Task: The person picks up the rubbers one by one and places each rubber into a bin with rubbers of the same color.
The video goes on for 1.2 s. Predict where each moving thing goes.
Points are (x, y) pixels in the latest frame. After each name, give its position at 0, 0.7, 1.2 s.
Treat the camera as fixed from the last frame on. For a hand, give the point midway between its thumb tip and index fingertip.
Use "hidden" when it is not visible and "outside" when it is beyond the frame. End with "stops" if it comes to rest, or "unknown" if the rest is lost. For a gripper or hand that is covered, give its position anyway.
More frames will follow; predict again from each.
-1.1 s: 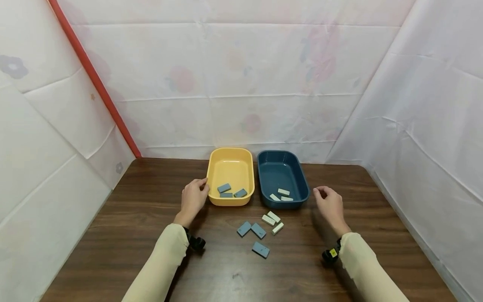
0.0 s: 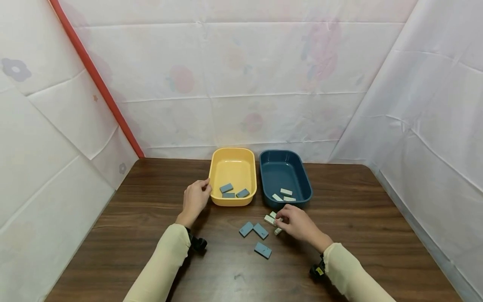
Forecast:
right hand: (269, 223) (270, 236) (271, 237)

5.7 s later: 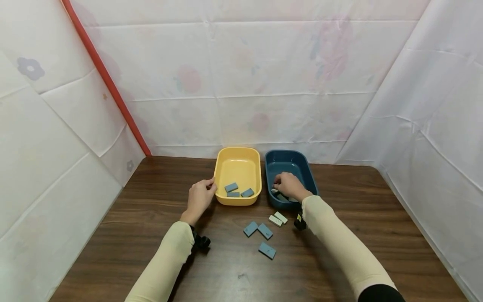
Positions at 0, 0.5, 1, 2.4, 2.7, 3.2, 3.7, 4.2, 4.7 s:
left hand: (208, 181) (208, 181) (208, 181) (212, 182) (226, 187) (243, 210) (247, 221) (249, 228) (249, 229)
right hand: (267, 187) (274, 181) (289, 180) (310, 190) stops

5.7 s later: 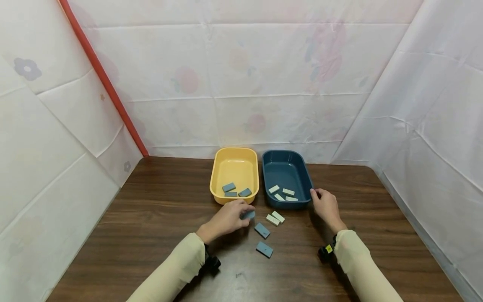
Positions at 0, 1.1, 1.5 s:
blue-grey rectangular eraser: (248, 216) (237, 184) (235, 184)
left hand: (246, 217) (234, 185) (232, 183)

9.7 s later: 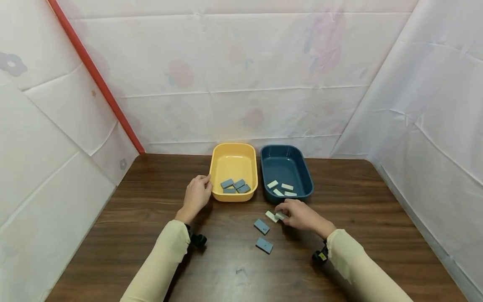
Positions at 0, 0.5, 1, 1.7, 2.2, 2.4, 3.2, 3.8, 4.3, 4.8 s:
white rectangular eraser: (281, 216) (281, 211) (283, 191) (284, 178) (286, 178) (286, 178) (288, 181) (289, 183) stops
right hand: (274, 217) (273, 210) (275, 192) (274, 179) (279, 180) (279, 180) (281, 183) (280, 183) (282, 178) (290, 177)

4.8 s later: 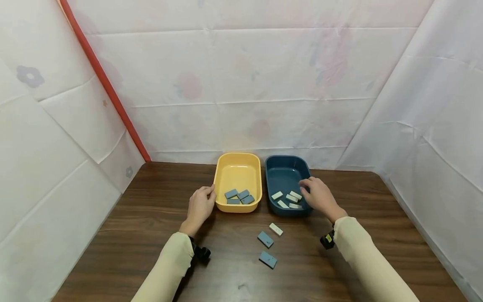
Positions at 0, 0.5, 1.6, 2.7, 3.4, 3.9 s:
left hand: (208, 189) (208, 189) (207, 188) (212, 188) (236, 198) (252, 217)
right hand: (294, 187) (307, 188) (312, 195) stops

